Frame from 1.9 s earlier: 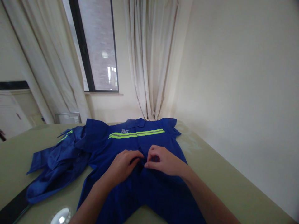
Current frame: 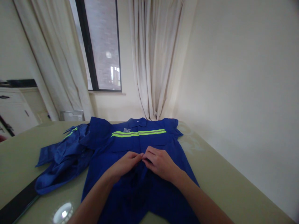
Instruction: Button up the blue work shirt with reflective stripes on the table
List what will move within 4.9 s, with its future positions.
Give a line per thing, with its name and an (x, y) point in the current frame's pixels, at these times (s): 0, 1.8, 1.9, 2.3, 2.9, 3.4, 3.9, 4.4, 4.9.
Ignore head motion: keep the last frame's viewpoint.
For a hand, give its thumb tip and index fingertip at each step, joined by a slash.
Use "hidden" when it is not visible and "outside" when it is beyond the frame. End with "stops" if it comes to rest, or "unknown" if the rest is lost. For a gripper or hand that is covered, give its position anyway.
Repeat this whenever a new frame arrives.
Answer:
blue work shirt with reflective stripes: (141, 162) (143, 163) (143, 164) (143, 167) (142, 175) (143, 166) (145, 165) (144, 167) (145, 168)
left hand: (145, 153)/(139, 164) (138, 190)/(147, 169) unknown
right hand: (144, 160)/(144, 160) (147, 176)/(149, 161) (148, 175)/(149, 158) outside/(177, 212) (171, 204)/(173, 201) (152, 173)/(148, 168) (153, 172)/(148, 164) (149, 171)/(148, 171) (150, 164)/(149, 159)

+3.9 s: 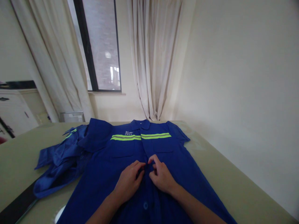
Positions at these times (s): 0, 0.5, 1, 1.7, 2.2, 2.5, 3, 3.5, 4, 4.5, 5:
blue work shirt with reflective stripes: (145, 167) (145, 168) (146, 169) (146, 172) (148, 169) (148, 170) (148, 175) (147, 173) (147, 174) (147, 174) (149, 179)
left hand: (143, 171)/(148, 167) (143, 168)/(145, 171) (144, 171)/(149, 165) (144, 169)/(146, 169) (146, 152)/(148, 155) (146, 155)/(150, 154) (151, 175)/(154, 168) (144, 150)/(144, 151) (144, 147)/(144, 149) (142, 146)/(145, 149) (149, 162)/(150, 154)
right hand: (154, 174)/(149, 165) (149, 173)/(148, 173) (151, 165)/(149, 161) (147, 159)/(147, 160) (149, 159)/(148, 160) (152, 154)/(152, 152) (148, 154)/(146, 152) (148, 150)/(147, 152) (147, 150)/(146, 151) (147, 150)/(147, 152) (150, 148)/(150, 149)

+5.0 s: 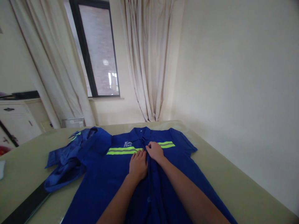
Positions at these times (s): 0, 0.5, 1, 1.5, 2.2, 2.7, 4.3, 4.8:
blue work shirt with reflective stripes: (148, 174) (146, 175) (147, 176) (147, 175) (148, 177) (148, 185) (107, 160) (108, 160)
left hand: (147, 158)/(147, 151) (142, 147)/(141, 146) (140, 144)/(141, 144) (141, 144)/(142, 144) (148, 152)/(148, 148) outside/(166, 192) (94, 170)/(96, 164) (94, 169)/(96, 163)
right hand: (148, 146)/(148, 147) (144, 146)/(143, 146) (144, 146)/(143, 147) (144, 146)/(144, 148) (164, 139)/(164, 136) (174, 153)/(170, 144) unknown

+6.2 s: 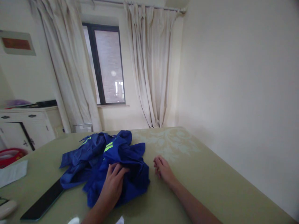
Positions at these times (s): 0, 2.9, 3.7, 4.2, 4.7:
blue work shirt with reflective stripes: (122, 171) (157, 172) (156, 173) (158, 178) (163, 180)
left hand: (123, 174)/(131, 171) (165, 180)/(170, 182) (145, 162)/(145, 163) unknown
right hand: (155, 158)/(155, 163) (194, 151)/(199, 149) (186, 148)/(183, 148) (207, 170)/(203, 161) (200, 172)/(200, 166)

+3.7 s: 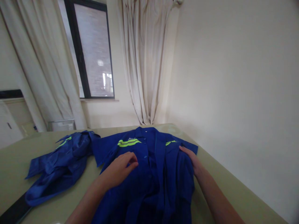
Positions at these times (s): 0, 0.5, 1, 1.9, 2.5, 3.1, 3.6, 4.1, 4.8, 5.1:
blue work shirt with reflective stripes: (149, 173) (151, 179) (156, 180) (148, 173) (147, 172) (146, 172) (146, 187) (147, 188) (139, 166) (138, 168)
right hand: (179, 146)/(175, 146) (199, 168)/(195, 158) (192, 170)/(191, 163) (154, 157)/(153, 148) (140, 142)/(141, 140) outside (168, 219)/outside outside (140, 202)/(136, 184) (147, 182)/(145, 190)

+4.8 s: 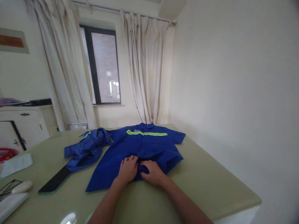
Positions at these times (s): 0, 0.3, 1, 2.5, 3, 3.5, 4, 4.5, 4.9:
left hand: (136, 164)/(138, 159) (138, 165)/(142, 166) (139, 165)/(141, 166) (138, 165)/(139, 166) (140, 174)/(141, 173) (142, 170)/(143, 171) (141, 170)/(143, 168) (141, 171)/(143, 169) (140, 173)/(142, 170)
right hand: (141, 175)/(139, 165) (146, 162)/(145, 169) (144, 167)/(145, 166) (151, 159)/(148, 157) (144, 165)/(142, 165) (143, 168)/(143, 168) (141, 174)/(143, 167) (143, 169)/(143, 169) (143, 170)/(143, 170)

